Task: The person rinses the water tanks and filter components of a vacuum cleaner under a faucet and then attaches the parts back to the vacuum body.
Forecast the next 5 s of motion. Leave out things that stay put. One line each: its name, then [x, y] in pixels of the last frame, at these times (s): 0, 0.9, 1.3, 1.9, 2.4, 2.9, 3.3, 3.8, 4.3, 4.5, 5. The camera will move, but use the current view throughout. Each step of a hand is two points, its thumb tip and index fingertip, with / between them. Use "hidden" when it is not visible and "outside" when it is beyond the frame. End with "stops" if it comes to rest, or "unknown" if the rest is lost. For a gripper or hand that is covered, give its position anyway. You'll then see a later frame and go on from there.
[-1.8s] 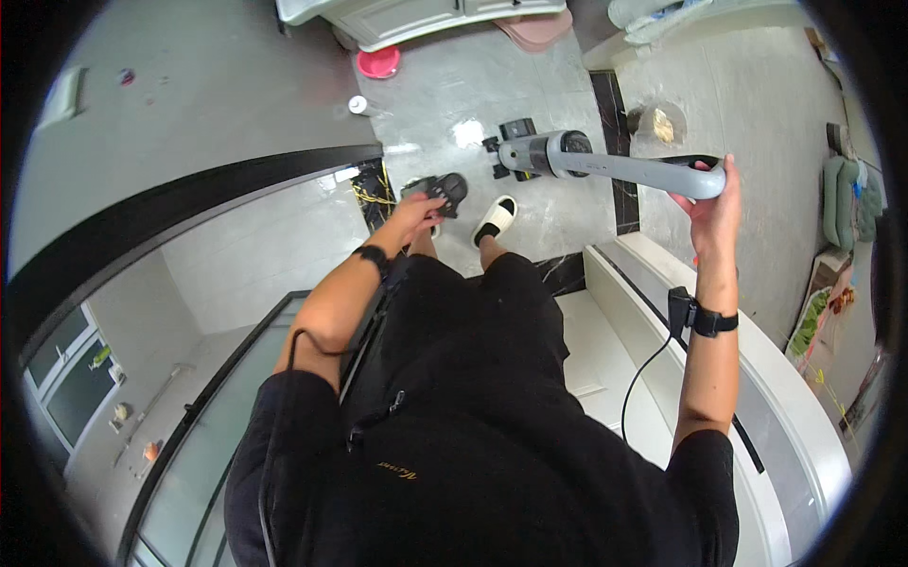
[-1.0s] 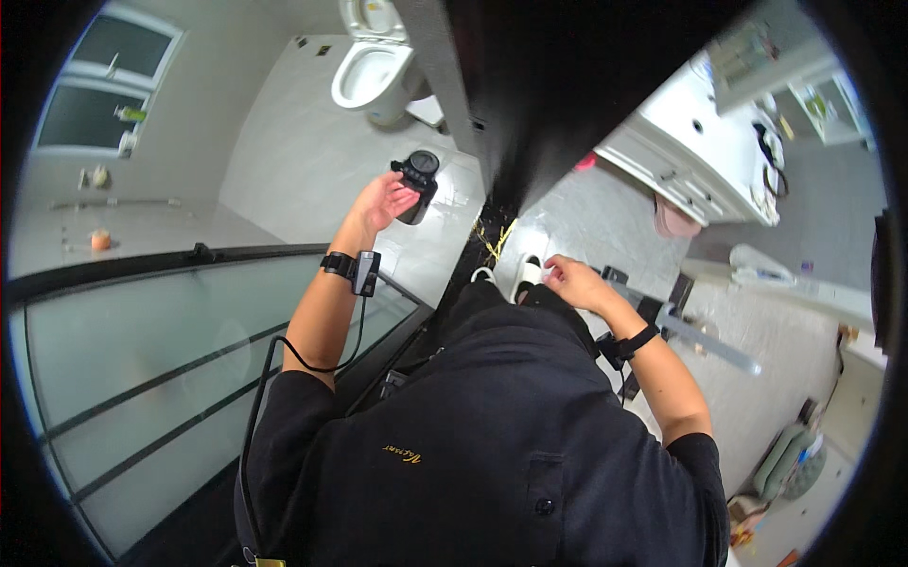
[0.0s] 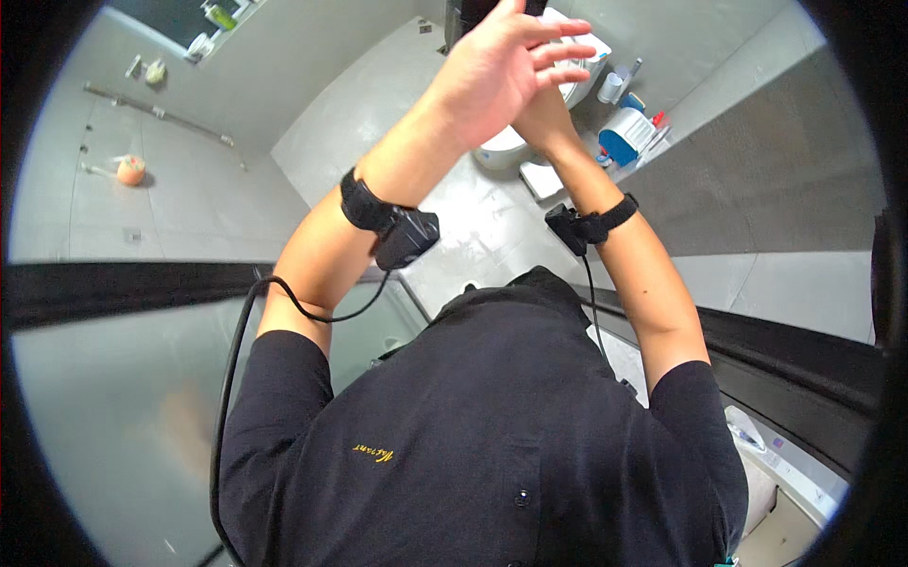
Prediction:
smoky translucent dirty-water tank: [468, 26] [455, 55] [465, 54] [504, 92] [515, 157] [501, 141] [497, 123] [502, 116] [504, 66] [513, 56] [534, 60]
black tank lid with filter assembly: [490, 6] [425, 45] [442, 43] [408, 38] [370, 82] [364, 84] [372, 75] [378, 62] [409, 40] [414, 26] [413, 10]
left hand: [547, 18]/outside [419, 47]/[428, 21] [430, 45]/[446, 29] [390, 33]/[394, 35] [355, 74]/[357, 83] [350, 74]/[351, 83] [359, 67]/[362, 74] [366, 56]/[370, 62] [395, 32]/[399, 38] [403, 20]/[404, 25] [400, 3]/[403, 9]
right hand: [482, 88]/[494, 53] [450, 89]/[456, 38] [455, 80]/[474, 44] [494, 106]/[523, 80] [503, 144]/[535, 140] [499, 112]/[505, 134] [512, 98]/[502, 119] [489, 114]/[526, 110] [483, 81]/[528, 53] [486, 67]/[547, 46] [510, 71]/[571, 52]

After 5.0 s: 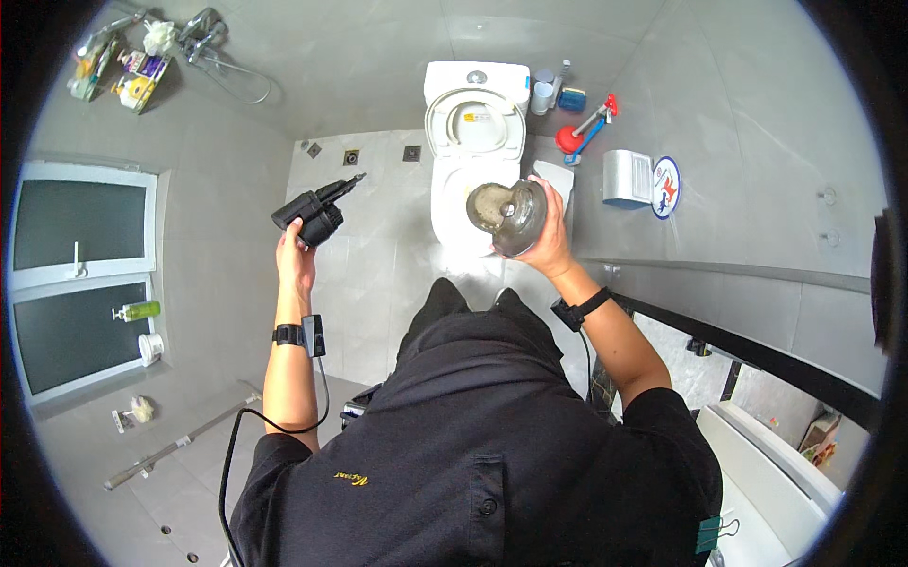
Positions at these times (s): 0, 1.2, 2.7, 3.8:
smoky translucent dirty-water tank: [509, 217] [379, 162] [290, 141] [271, 148]
black tank lid with filter assembly: [314, 213] [253, 137] [283, 119] [264, 126]
left hand: [295, 219]/[302, 216] [240, 147]/[236, 133] [206, 37]/[197, 43] [203, 33]/[212, 38]
right hand: [492, 244]/[544, 181] [376, 198]/[401, 129] [284, 165]/[300, 102] [268, 169]/[279, 108]

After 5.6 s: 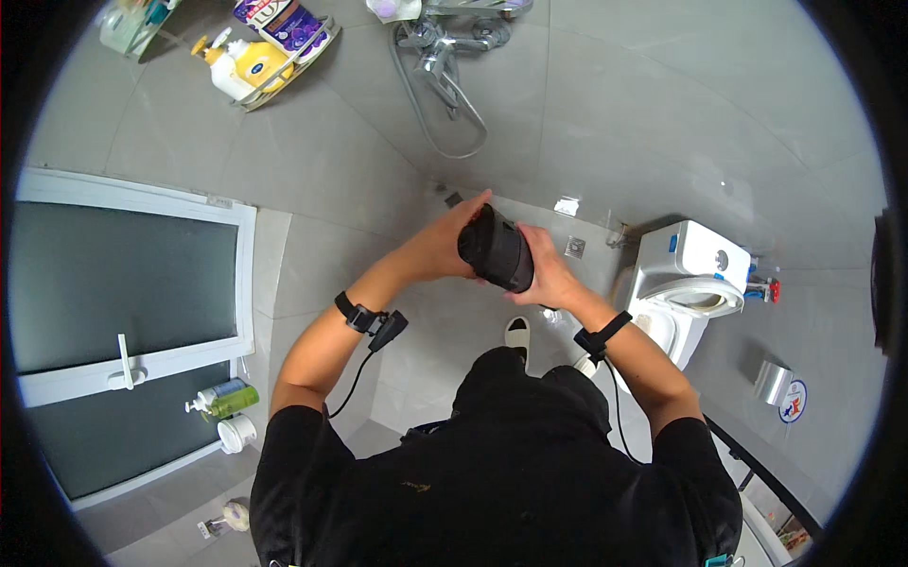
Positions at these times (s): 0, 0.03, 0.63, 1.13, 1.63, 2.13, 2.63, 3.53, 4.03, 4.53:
smoky translucent dirty-water tank: [516, 269] [515, 269] [487, 176] [460, 144] [469, 140] [472, 137] [485, 135] [494, 148] [476, 142] [472, 139]
black tank lid with filter assembly: [487, 241] [484, 241] [427, 148] [417, 139] [414, 136] [417, 136] [419, 140] stops
chrome shower faucet lever: [438, 79] [438, 79] [438, 79] [429, 71] [430, 70] [431, 73] [425, 76] stops
left hand: [483, 277]/[490, 194] [480, 274]/[488, 192] [406, 164]/[450, 99] [390, 150]/[433, 94] [386, 150]/[431, 99] [388, 150]/[436, 99] [389, 157]/[438, 102] [392, 156]/[441, 102] [397, 161]/[442, 99] [401, 153]/[427, 96]
right hand: [511, 295]/[522, 222] [510, 294]/[520, 222] [481, 200]/[504, 151] [447, 164]/[477, 116] [448, 156]/[486, 110] [443, 147]/[488, 108] [456, 138]/[500, 106] [463, 151]/[499, 114] [452, 151]/[493, 113] [449, 152]/[489, 110]

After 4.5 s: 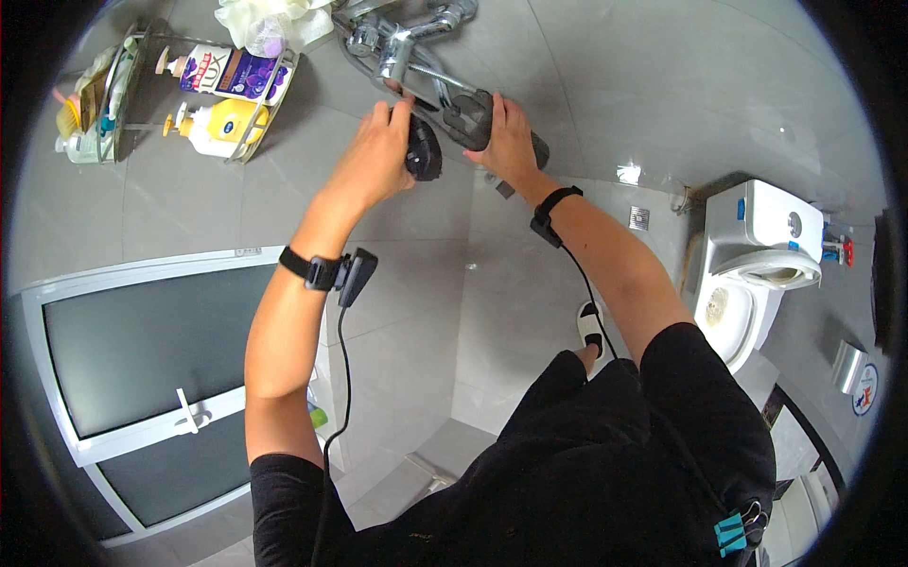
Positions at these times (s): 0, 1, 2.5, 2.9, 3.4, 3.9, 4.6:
smoky translucent dirty-water tank: [490, 130] [719, 293] [734, 355] [747, 369] [738, 357] [762, 381] [783, 392]
black tank lid with filter assembly: [421, 149] [486, 279] [595, 308] [597, 308] [599, 304] [566, 280] [480, 228]
left hand: [401, 172]/[410, 102] [486, 296]/[458, 267] [593, 324]/[571, 298] [595, 325]/[573, 299] [595, 322]/[576, 291] [552, 297]/[549, 259] [479, 247]/[437, 185]
right hand: [469, 150]/[499, 93] [698, 311]/[747, 283] [718, 359]/[742, 331] [724, 371]/[741, 340] [720, 362]/[745, 333] [739, 388]/[785, 382] [757, 398]/[808, 398]

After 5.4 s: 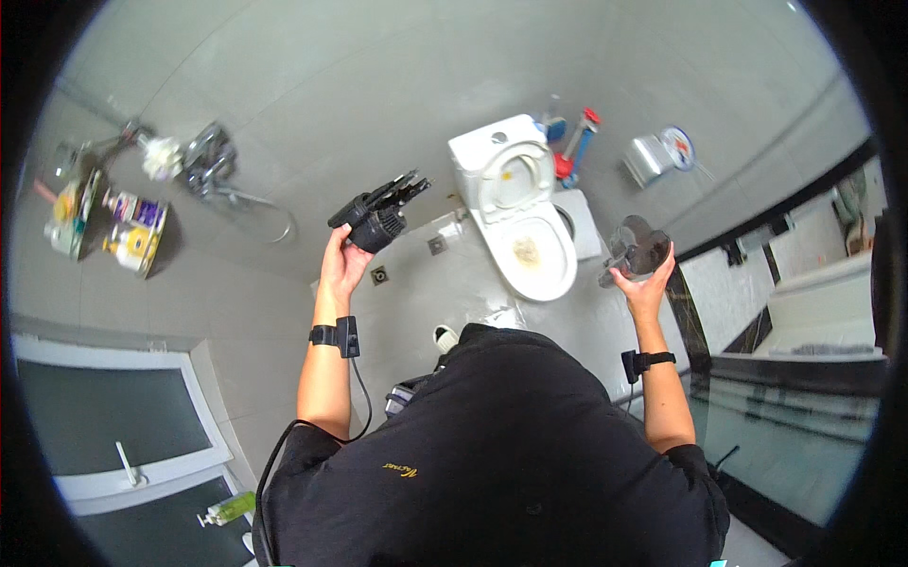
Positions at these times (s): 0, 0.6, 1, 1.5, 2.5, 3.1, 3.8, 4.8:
smoky translucent dirty-water tank: [637, 251] [715, 316] [752, 307] [762, 297] [782, 266] [802, 254] [797, 231] [802, 196]
black tank lid with filter assembly: [376, 214] [686, 226] [759, 251] [735, 228] [765, 224] [806, 243] [803, 206] [798, 179]
left hand: [348, 226]/[358, 214] [675, 222]/[678, 185] [739, 241]/[766, 211] [730, 206]/[726, 222] [762, 220]/[755, 198] [801, 256]/[807, 223] [632, 390]/[615, 388] [748, 262]/[744, 259]
right hand: [614, 270]/[672, 241] [695, 338]/[741, 312] [731, 322]/[770, 299] [747, 311]/[782, 296] [776, 284]/[795, 256] [797, 271]/[804, 231] [795, 227]/[807, 210] [796, 204]/[807, 181]

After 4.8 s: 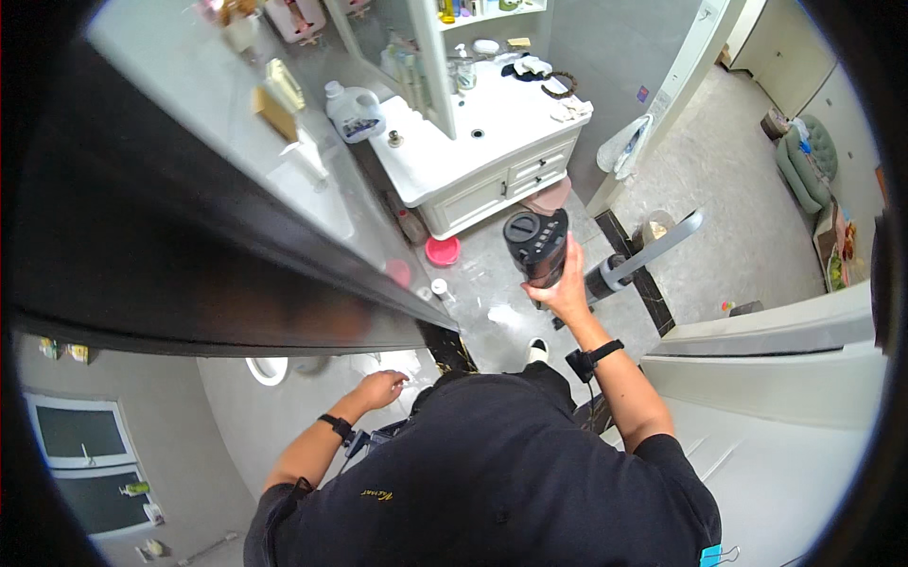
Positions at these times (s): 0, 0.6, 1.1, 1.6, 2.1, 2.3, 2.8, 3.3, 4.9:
smoky translucent dirty-water tank: [546, 269] [560, 185] [564, 139] [548, 123] [546, 123] [548, 128] [552, 138] [565, 135] [579, 141]
black tank lid with filter assembly: [535, 237] [546, 157] [548, 114] [521, 110] [512, 106] [511, 108] [480, 109] [471, 137] [473, 135]
left hand: [401, 387]/[406, 380] [526, 159]/[520, 140] [505, 73]/[504, 76] [447, 65]/[451, 69] [502, 100]/[501, 91] [506, 105]/[504, 91] [469, 103]/[460, 101] [454, 132]/[463, 152] [458, 133]/[468, 146]
right hand: [526, 288]/[570, 232] [547, 196]/[575, 151] [554, 147]/[569, 108] [542, 133]/[536, 99] [535, 126]/[523, 103] [535, 127]/[520, 109] [547, 142]/[540, 119] [564, 142]/[561, 117] [579, 147]/[581, 120]

